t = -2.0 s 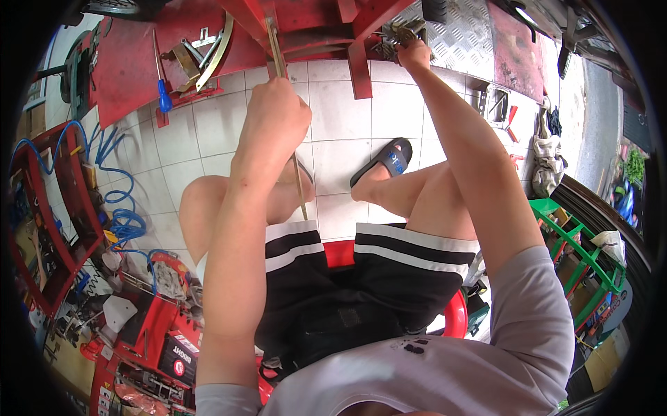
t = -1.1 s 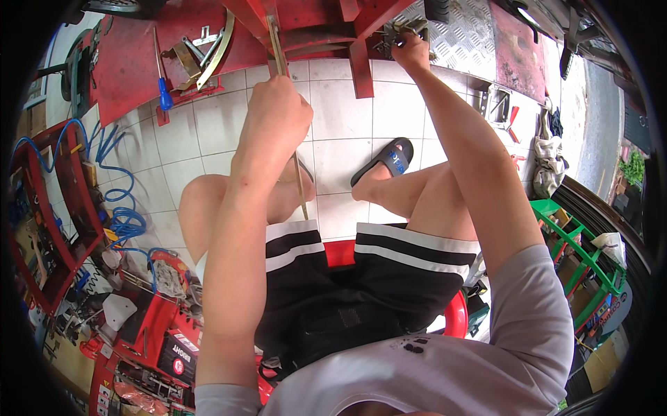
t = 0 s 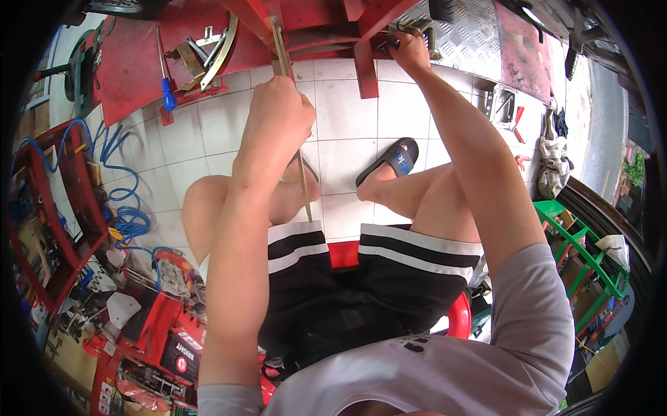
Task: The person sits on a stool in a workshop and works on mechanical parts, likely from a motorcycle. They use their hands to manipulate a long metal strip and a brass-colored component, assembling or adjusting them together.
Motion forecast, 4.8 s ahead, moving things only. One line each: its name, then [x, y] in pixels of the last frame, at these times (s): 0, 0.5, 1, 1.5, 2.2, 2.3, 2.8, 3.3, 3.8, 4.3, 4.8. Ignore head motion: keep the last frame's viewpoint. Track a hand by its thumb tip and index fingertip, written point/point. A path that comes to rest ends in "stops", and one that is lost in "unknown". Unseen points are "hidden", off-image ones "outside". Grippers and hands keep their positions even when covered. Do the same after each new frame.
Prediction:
small metal bolt: hidden hidden [303, 81] [292, 73] [285, 69] [285, 69] [285, 70] [286, 76] [285, 82] stops
left hand: [295, 96]/[291, 110] [294, 62]/[290, 79] [298, 76]/[299, 69] [285, 68]/[297, 64] [274, 60]/[294, 60] [271, 61]/[291, 59] [253, 75]/[281, 74] [263, 70]/[289, 77] [265, 73]/[285, 84] stops
right hand: [390, 47]/[392, 38] [382, 67]/[387, 67] [305, 71]/[299, 75] [299, 69]/[298, 75] [295, 72]/[295, 69] [294, 70]/[295, 66] [298, 71]/[295, 62] [297, 74]/[296, 67] [296, 78]/[294, 72] stops

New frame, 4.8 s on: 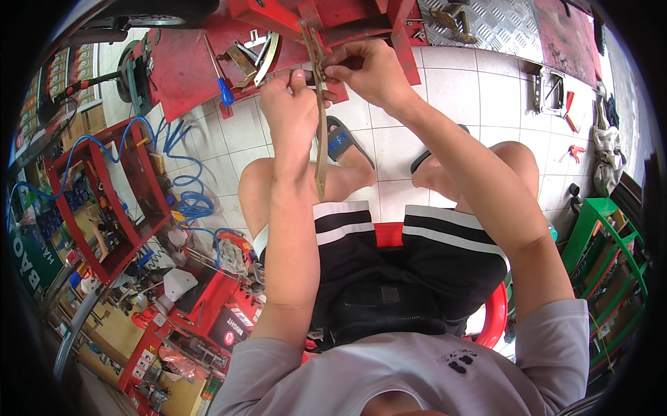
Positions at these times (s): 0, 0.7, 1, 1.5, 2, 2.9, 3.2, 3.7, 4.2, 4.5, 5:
right hand: [332, 68]/[331, 67] [331, 69]/[328, 66] [331, 74]/[329, 71] [332, 70]/[329, 66] [334, 71]/[332, 67] [331, 75]/[332, 74] [332, 75]/[333, 74] [332, 73]/[332, 72] [330, 79]/[330, 67] [325, 81]/[323, 66] [325, 82]/[327, 69]

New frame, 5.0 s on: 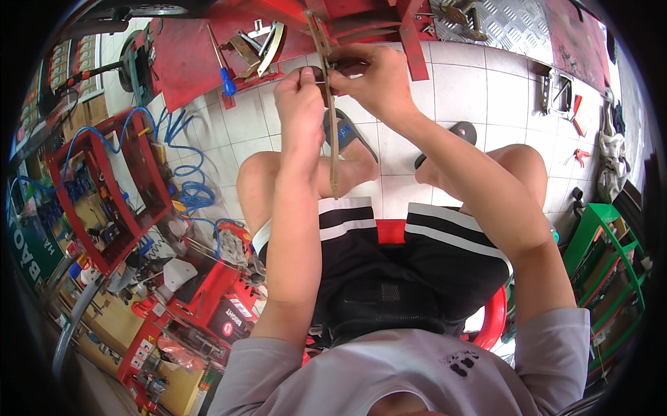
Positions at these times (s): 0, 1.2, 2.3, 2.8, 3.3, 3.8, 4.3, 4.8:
small metal bolt: [330, 64] [334, 68] [329, 76] [333, 78] [332, 71] [330, 72] [328, 70] [329, 76]
right hand: [331, 75]/[333, 61] [340, 65]/[339, 63] [335, 67]/[342, 70] [341, 67]/[348, 68] [339, 61]/[345, 62] [336, 64]/[343, 66] [334, 62]/[340, 66] [335, 65]/[345, 68]

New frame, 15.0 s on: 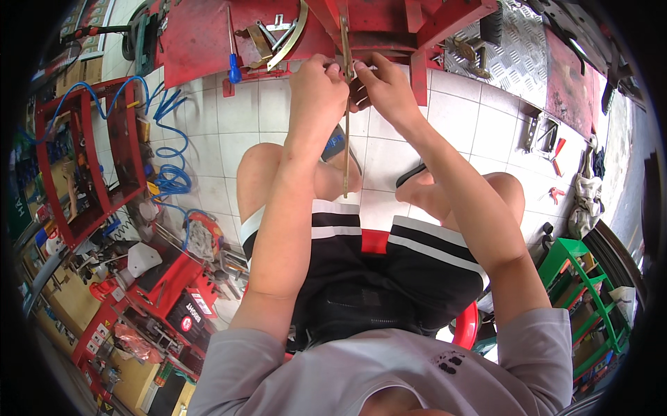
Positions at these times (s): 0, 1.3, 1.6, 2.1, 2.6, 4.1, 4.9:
left hand: [338, 66]/[339, 74] [337, 64]/[334, 65] [338, 70]/[336, 63] [338, 72]/[335, 67] [343, 71]/[339, 78] [345, 74]/[340, 62] [328, 41]/[325, 46]
right hand: [355, 67]/[355, 72] [347, 99]/[353, 85] stops

